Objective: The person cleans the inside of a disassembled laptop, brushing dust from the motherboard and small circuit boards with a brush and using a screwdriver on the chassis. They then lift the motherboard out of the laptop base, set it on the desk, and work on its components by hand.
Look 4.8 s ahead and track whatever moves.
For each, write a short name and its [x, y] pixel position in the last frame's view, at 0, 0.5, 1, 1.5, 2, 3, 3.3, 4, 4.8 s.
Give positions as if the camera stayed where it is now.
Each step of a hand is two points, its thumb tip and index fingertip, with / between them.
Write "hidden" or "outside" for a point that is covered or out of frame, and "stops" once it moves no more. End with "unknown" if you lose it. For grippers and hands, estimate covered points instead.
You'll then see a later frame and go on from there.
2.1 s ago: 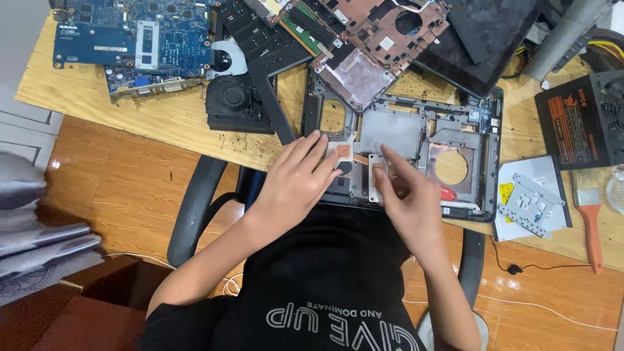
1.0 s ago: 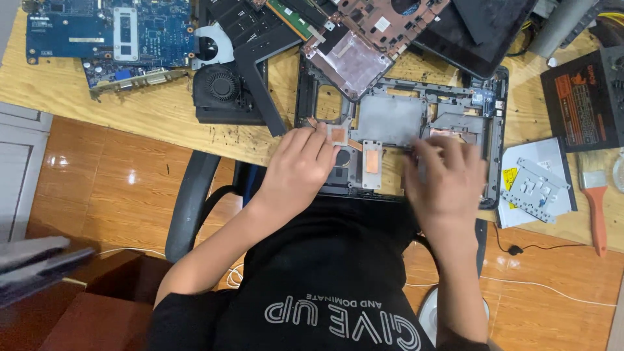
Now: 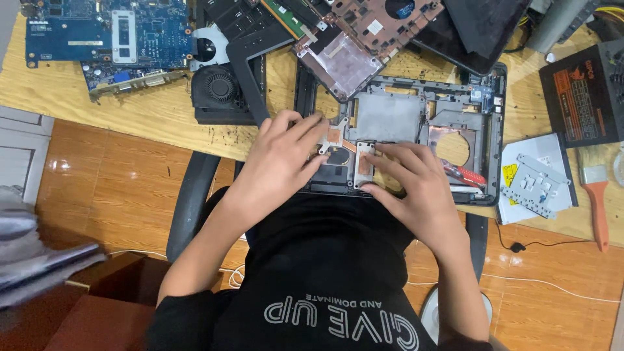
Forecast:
left hand: [324, 158]/[328, 122] [321, 160]/[332, 127] [330, 156]/[329, 128] [328, 162]/[330, 133] [325, 163]/[333, 138] [344, 191]/[329, 131] [341, 190]/[318, 128] [329, 200]/[324, 136] [335, 190]/[335, 152]
right hand: [366, 189]/[369, 156] [371, 184]/[378, 157] [387, 170]/[391, 150] [370, 198]/[368, 170] [371, 189]/[371, 173] [354, 205]/[365, 162] [353, 204]/[364, 162] [354, 200]/[361, 156] [351, 194]/[358, 148]

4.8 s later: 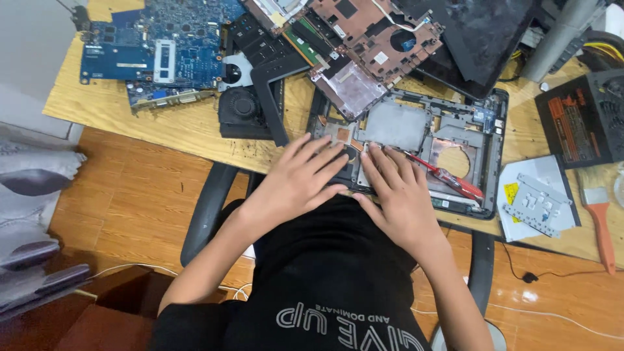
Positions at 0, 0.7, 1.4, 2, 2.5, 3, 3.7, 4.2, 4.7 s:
copper-lined laptop palmrest panel: [361, 34] [361, 34] [361, 34] [336, 13] [385, 19] [355, 88] [445, 57] [420, 26] [393, 3]
left hand: [342, 193]/[343, 157] [288, 166]/[288, 146] [288, 157]/[279, 127] [339, 182]/[334, 148] [335, 176]/[328, 139] [266, 145]/[326, 111] [361, 192]/[368, 140] [349, 194]/[356, 153] [343, 186]/[339, 150]
right hand: [357, 198]/[365, 154] [316, 184]/[313, 148] [310, 162]/[307, 138] [366, 94]/[356, 84] [390, 114]/[387, 101] [434, 152]/[429, 136] [448, 162]/[456, 143] [467, 127]/[459, 113] [390, 152]/[452, 122]

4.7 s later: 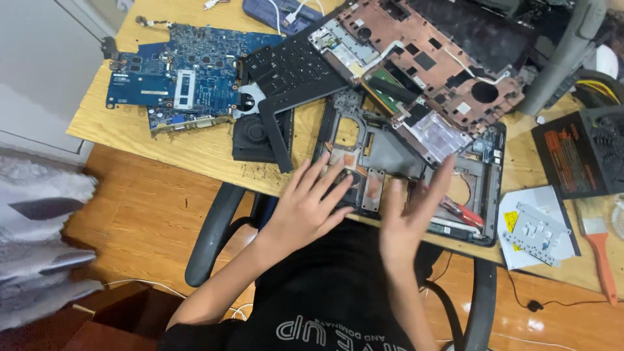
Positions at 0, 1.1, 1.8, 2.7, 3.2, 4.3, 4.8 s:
blue laptop motherboard: [191, 67] [171, 63] [169, 52] [317, 116] [384, 131] [391, 191] [408, 232]
red-handled screwdriver: [456, 210] [456, 210] [456, 210] [456, 210] [439, 192] hidden [462, 165]
left hand: [349, 212]/[347, 177] [200, 121]/[177, 101] [173, 114]/[161, 89] [297, 176]/[299, 162] [340, 172]/[350, 159] [348, 230]/[356, 214] [361, 264]/[364, 246]
right hand: [395, 181]/[453, 156] [230, 107]/[211, 88] [228, 76]/[242, 61] [364, 174]/[376, 134] [447, 196]/[457, 179] [477, 190]/[476, 164] [467, 182]/[475, 169]

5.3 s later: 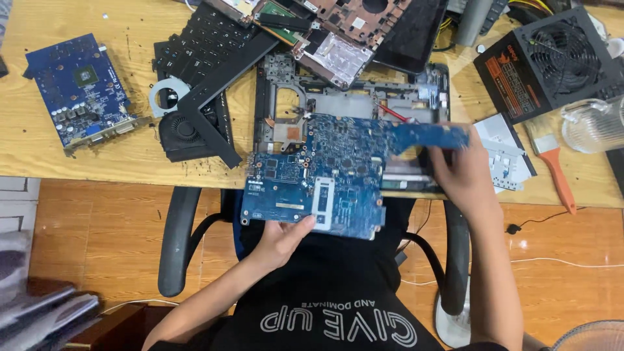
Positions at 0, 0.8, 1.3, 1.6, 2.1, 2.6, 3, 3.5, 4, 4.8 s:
blue laptop motherboard: [336, 168] [319, 135] [318, 130] [321, 125] [322, 118] [340, 117] [338, 118] [345, 121] [338, 124] [345, 125]
red-handled screwdriver: [402, 118] [464, 160] [408, 164] [432, 140] [432, 140] [432, 140] [432, 140] [432, 140] [443, 137] [504, 143]
black laptop base chassis: [353, 112] [353, 112] [353, 112] [353, 112] [350, 131] [358, 133] [358, 131] [354, 126] stops
left hand: [309, 221]/[307, 199] [293, 174]/[305, 166] [291, 167]/[305, 160] [289, 160]/[301, 157] [305, 196]/[303, 184] [330, 203]/[328, 190] [316, 194]/[313, 172] [309, 167]/[328, 146] [309, 171]/[325, 153] [307, 174]/[332, 152]
right hand: [431, 149]/[432, 131] [476, 167]/[479, 165] [426, 179]/[425, 157] [350, 205]/[355, 160] [350, 178]/[351, 144] [385, 156]/[385, 134] [381, 163]/[378, 136] [391, 176]/[387, 146] [441, 145]/[444, 129] [491, 158]/[500, 154]

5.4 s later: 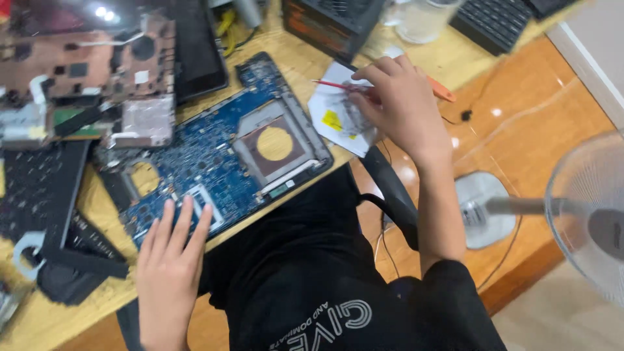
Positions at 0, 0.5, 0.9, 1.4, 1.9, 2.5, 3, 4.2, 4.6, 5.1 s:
blue laptop motherboard: [200, 171] [178, 180] [179, 174] [176, 178] [173, 174] [177, 177] [181, 179] [185, 188] [187, 189] [192, 191]
left hand: [197, 240]/[206, 206] [191, 240]/[194, 206] [189, 240]/[195, 197] [189, 240]/[197, 202] [170, 230]/[176, 199] [179, 240]/[184, 205] [179, 243]/[192, 205] [224, 259]/[211, 224] [235, 244]/[223, 221] [236, 245]/[206, 219]
right hand: [353, 101]/[360, 83] [242, 219]/[215, 188] [242, 213]/[221, 167] [234, 150]/[214, 114] [236, 135]/[218, 122] [244, 135]/[220, 121] [244, 138]/[222, 120] [245, 145]/[220, 126] [244, 174]/[221, 149] [262, 229]/[235, 197]

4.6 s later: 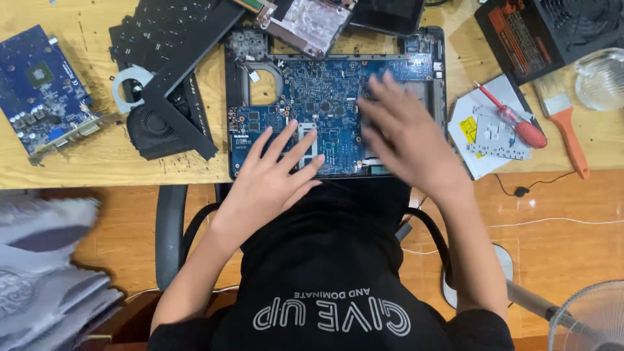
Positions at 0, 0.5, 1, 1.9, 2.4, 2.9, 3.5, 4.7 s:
blue laptop motherboard: [318, 111] [317, 118] [315, 122] [297, 143] stops
black laptop base chassis: [336, 107] [338, 115] [336, 118] [343, 128] [337, 123] [340, 123] [340, 123] [345, 120]
left hand: [318, 186]/[321, 160] [311, 187]/[304, 149] [313, 196]/[303, 158] [246, 90]/[238, 80] [231, 72]/[218, 58] [228, 73]/[225, 53] [223, 82]/[221, 60] [229, 89]/[233, 57]
right hand: [367, 128]/[363, 92] [348, 188]/[346, 145] [352, 191]/[347, 151] [267, 114]/[257, 88] [258, 68]/[255, 59] [249, 67]/[248, 57] [249, 64]/[243, 57] [270, 109]/[251, 74]

